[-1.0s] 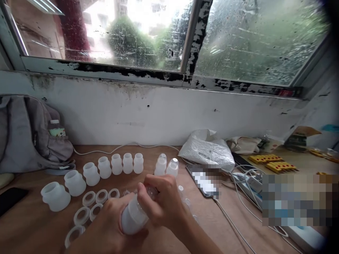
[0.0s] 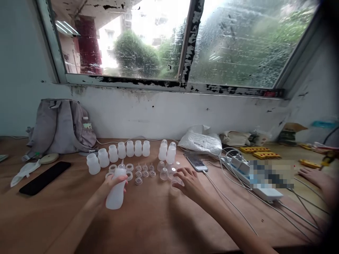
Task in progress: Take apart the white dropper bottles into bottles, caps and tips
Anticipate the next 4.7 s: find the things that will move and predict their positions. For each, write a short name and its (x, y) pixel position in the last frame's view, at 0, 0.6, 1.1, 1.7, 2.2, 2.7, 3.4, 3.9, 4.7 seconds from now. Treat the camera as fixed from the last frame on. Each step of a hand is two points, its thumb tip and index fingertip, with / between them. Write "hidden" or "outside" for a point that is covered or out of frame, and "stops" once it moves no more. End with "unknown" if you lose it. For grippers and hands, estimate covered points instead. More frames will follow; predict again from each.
white plastic bottle: (115, 194) (136, 170) (138, 168) (134, 170) (134, 170) (131, 154) (137, 154) (154, 150) (153, 150)
white screw collar with clear tip: (121, 171) (145, 160) (147, 158) (146, 158) (148, 155) (142, 188) stops
left hand: (127, 175)/(128, 178) (152, 164)/(147, 159) (150, 166)/(148, 165) (143, 171)/(147, 171) (146, 173)/(147, 169) (132, 161)/(135, 151) (139, 160)/(138, 141) (135, 154)/(136, 149) (142, 192)/(143, 185)
right hand: (174, 182)/(174, 177) (149, 154)/(151, 155) (145, 149)/(152, 155) (153, 143)/(153, 145) (152, 150)/(155, 152) (145, 187)/(143, 185) (146, 151)/(147, 151) (158, 149)/(157, 148) (157, 147)/(156, 143)

